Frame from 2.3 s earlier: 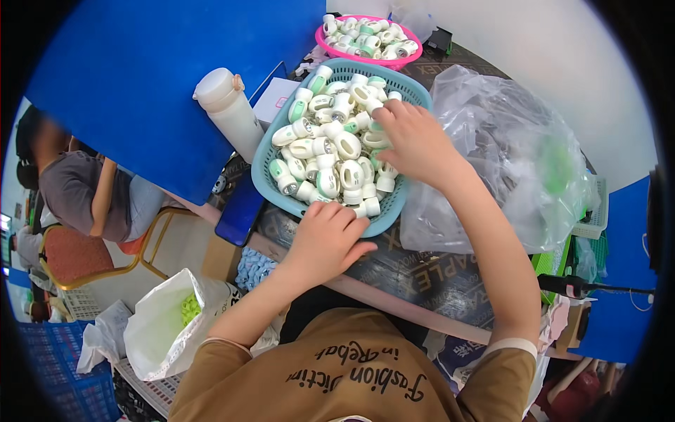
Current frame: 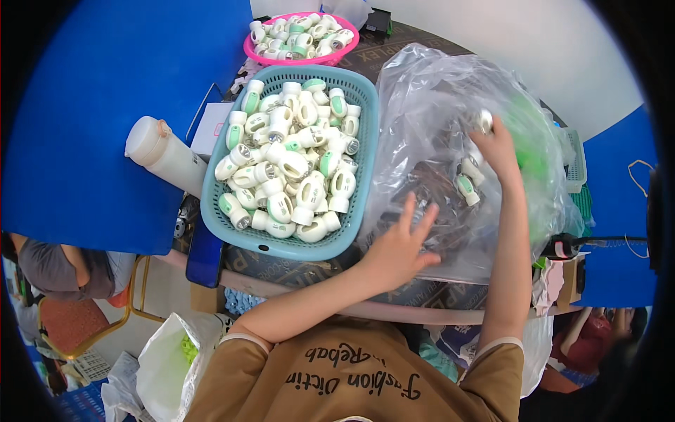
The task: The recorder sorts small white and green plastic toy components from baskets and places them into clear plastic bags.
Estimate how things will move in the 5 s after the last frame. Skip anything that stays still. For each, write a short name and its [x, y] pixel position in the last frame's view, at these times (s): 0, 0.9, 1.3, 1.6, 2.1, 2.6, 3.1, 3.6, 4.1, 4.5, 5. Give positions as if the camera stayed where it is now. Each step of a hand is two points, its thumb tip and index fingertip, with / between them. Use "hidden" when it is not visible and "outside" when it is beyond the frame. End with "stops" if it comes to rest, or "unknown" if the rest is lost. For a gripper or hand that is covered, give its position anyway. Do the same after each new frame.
bunch of white and green toys: hidden [332, 146] [443, 151] [442, 174] [442, 174] [442, 174] [442, 174] [442, 174] hidden hidden hidden
bunch of white and green toys: hidden [305, 210] [299, 215] [237, 207] [223, 214] [291, 204] [290, 147] [461, 157] hidden hidden hidden
bunch of white and green toys: hidden hidden hidden hidden [284, 165] [493, 164] [510, 216] hidden hidden hidden hidden
bunch of white and green toys: hidden hidden hidden hidden hidden hidden [342, 182] [494, 172] hidden hidden hidden
bunch of white and green toys: hidden hidden hidden hidden hidden hidden hidden hidden [280, 124] [401, 75] hidden
bunch of white and green toys: hidden hidden hidden hidden hidden hidden hidden hidden [301, 117] [436, 97] hidden
left hand: [433, 261]/[438, 212] [324, 229]/[309, 207] [296, 213]/[303, 188] [250, 181]/[251, 171] [234, 192]/[233, 172] [289, 169]/[307, 143] [311, 98]/[329, 78] [467, 159]/[460, 130] [271, 128]/[289, 116] [394, 101]/[392, 92] [288, 76]/[273, 77]
right hand: [467, 132]/[474, 123] [349, 205]/[325, 171] [441, 185]/[444, 138] [439, 179]/[449, 135] [304, 170]/[285, 129] [478, 163]/[491, 129] [351, 201]/[349, 180] [482, 173]/[490, 157] [310, 104]/[297, 93] [445, 111]/[438, 92] [372, 131]/[370, 121]

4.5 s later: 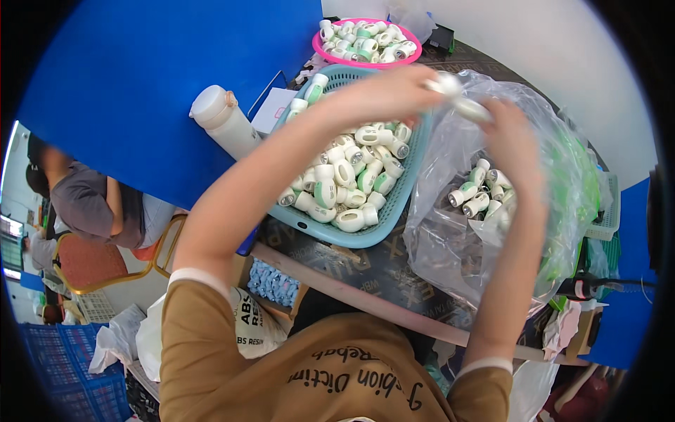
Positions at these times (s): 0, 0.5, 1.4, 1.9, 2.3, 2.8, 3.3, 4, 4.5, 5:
bunch of white and green toys: hidden hidden hidden [348, 95] [507, 172] hidden hidden hidden hidden hidden
bunch of white and green toys: hidden hidden hidden [383, 86] [528, 163] hidden hidden hidden hidden hidden
bunch of white and green toys: hidden hidden hidden hidden hidden [366, 105] [365, 103] [510, 158] hidden hidden
bunch of white and green toys: hidden hidden hidden hidden hidden hidden hidden hidden [342, 149] [333, 123]
left hand: [434, 105]/[435, 99] [349, 75]/[336, 74] [454, 122]/[445, 116] [352, 99]/[346, 92] [519, 167]/[507, 157] [396, 300]/[394, 299] [345, 374]/[341, 370] [351, 355]/[361, 349] [340, 330]/[341, 329] [276, 183]/[279, 180]
right hand: [480, 123]/[476, 106] [416, 133]/[416, 124] [493, 126]/[494, 118] [381, 98]/[394, 75] [529, 174]/[539, 152] [374, 106]/[378, 96] [370, 111]/[374, 96] [516, 164]/[522, 155] [351, 167]/[342, 130] [336, 139]/[330, 114]

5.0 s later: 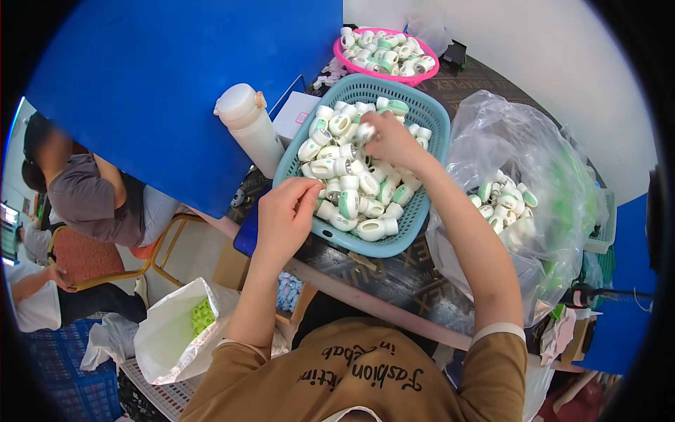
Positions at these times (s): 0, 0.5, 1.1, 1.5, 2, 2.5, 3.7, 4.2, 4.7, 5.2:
bunch of white and green toys: [366, 133] [533, 176] hidden hidden hidden hidden hidden hidden hidden hidden
bunch of white and green toys: hidden hidden [372, 126] [458, 117] hidden hidden hidden hidden hidden hidden
bunch of white and green toys: hidden hidden hidden hidden hidden hidden [398, 132] [509, 157] hidden hidden
bunch of white and green toys: hidden hidden hidden hidden hidden hidden hidden [400, 136] [387, 123] [442, 105]
left hand: [318, 191]/[321, 188] [323, 189]/[324, 186] [329, 176]/[329, 175] [330, 178]/[329, 177] [334, 175]/[332, 175] [328, 173]/[327, 173] stops
right hand: [368, 150]/[363, 124] [520, 186]/[523, 159] [365, 143]/[371, 116] [444, 124]/[443, 113] [435, 117]/[435, 103] [366, 124]/[378, 109] [413, 153]/[407, 126] [509, 175]/[514, 132] [410, 145]/[385, 124] [449, 133]/[439, 96]

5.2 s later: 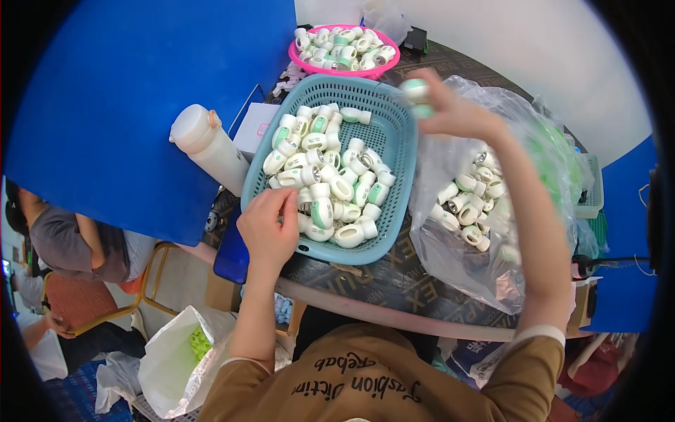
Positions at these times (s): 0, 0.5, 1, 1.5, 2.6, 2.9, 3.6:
bunch of white and green toys: hidden hidden [321, 114] [346, 117] hidden hidden hidden
bunch of white and green toys: hidden hidden hidden hidden [375, 174] [395, 165] hidden
left hand: [295, 194]/[295, 194] [296, 192]/[295, 191] [289, 190]/[288, 189] [301, 196]/[300, 197] [386, 289]/[381, 289] [395, 292]/[388, 292] [377, 261]/[371, 260]
right hand: [427, 127]/[412, 87] [401, 120]/[388, 100] [339, 115]/[325, 106] [352, 123]/[349, 109] [379, 189]/[366, 161] [401, 178]/[397, 149] [405, 144]/[391, 122]

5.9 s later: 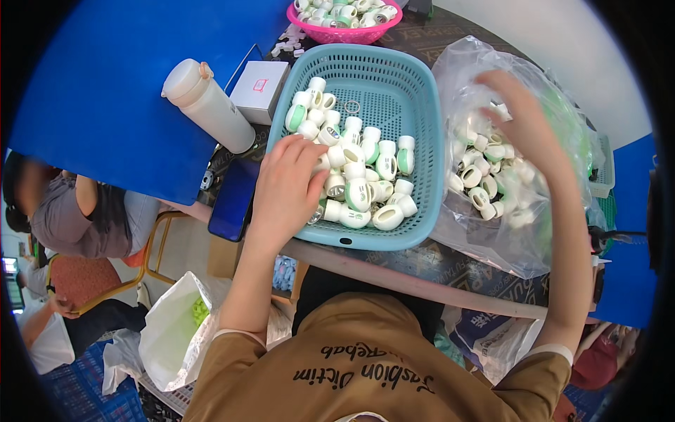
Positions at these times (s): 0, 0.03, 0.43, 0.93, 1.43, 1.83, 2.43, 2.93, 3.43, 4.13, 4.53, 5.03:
bunch of white and green toys: [395, 157] [395, 157] [388, 158] [530, 128] hidden hidden hidden hidden hidden hidden hidden hidden
bunch of white and green toys: [394, 209] [394, 209] [394, 209] [394, 209] [390, 216] [385, 212] [536, 132] hidden hidden hidden hidden hidden
bunch of white and green toys: hidden hidden hidden hidden hidden hidden hidden [352, 194] [444, 127] hidden hidden hidden
bunch of white and green toys: hidden hidden hidden hidden hidden hidden hidden hidden hidden hidden [327, 153] [529, 117]
left hand: [322, 172]/[324, 150] [321, 172]/[322, 150] [322, 172]/[322, 151] [326, 175]/[327, 152] [354, 212]/[362, 187] [348, 201]/[357, 177] [350, 195]/[362, 173] [302, 180]/[301, 160] [299, 182]/[302, 165] [294, 180]/[297, 156] [296, 174]/[298, 151] [303, 173]/[303, 151]
right hand: [489, 122]/[480, 92] [466, 127]/[449, 98] [412, 171]/[376, 157] [542, 151]/[527, 116] [399, 229]/[407, 194] [398, 237]/[407, 211] [540, 146]/[548, 128] [373, 206]/[343, 179] [446, 134]/[430, 102] [340, 231]/[336, 209] [347, 172]/[323, 149] [528, 129]/[535, 109]

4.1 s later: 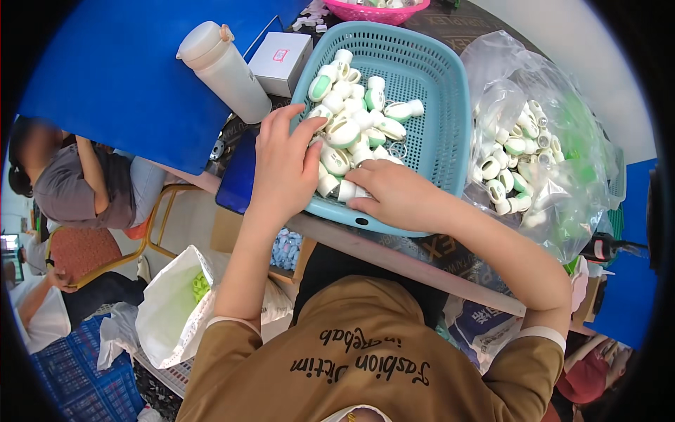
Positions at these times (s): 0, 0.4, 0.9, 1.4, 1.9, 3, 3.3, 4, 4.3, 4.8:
bunch of white and green toys: hidden [351, 121] [552, 111] hidden hidden hidden hidden hidden hidden hidden
bunch of white and green toys: hidden hidden [339, 75] [327, 75] [357, 91] hidden hidden hidden hidden hidden
bunch of white and green toys: hidden hidden hidden hidden hidden [376, 82] [457, 44] hidden hidden hidden
bunch of white and green toys: hidden hidden hidden hidden hidden [409, 106] [409, 106] [397, 106] [402, 106] [560, 132]
left hand: [315, 146]/[320, 120] [317, 139]/[321, 116] [325, 139]/[326, 116] [313, 117]/[306, 88] [306, 118]/[308, 91] [329, 96]/[333, 64] [320, 96]/[327, 65] [322, 98]/[330, 71] [326, 98]/[334, 75] [327, 98]/[332, 77]
right hand: [359, 204]/[356, 181] [371, 142]/[347, 116] [551, 122]/[558, 104] [352, 91]/[326, 65] [371, 118]/[346, 77] [398, 90]/[371, 69] [474, 62]/[457, 24] [413, 122]/[400, 95] [407, 126]/[397, 99] [557, 125]/[563, 104]

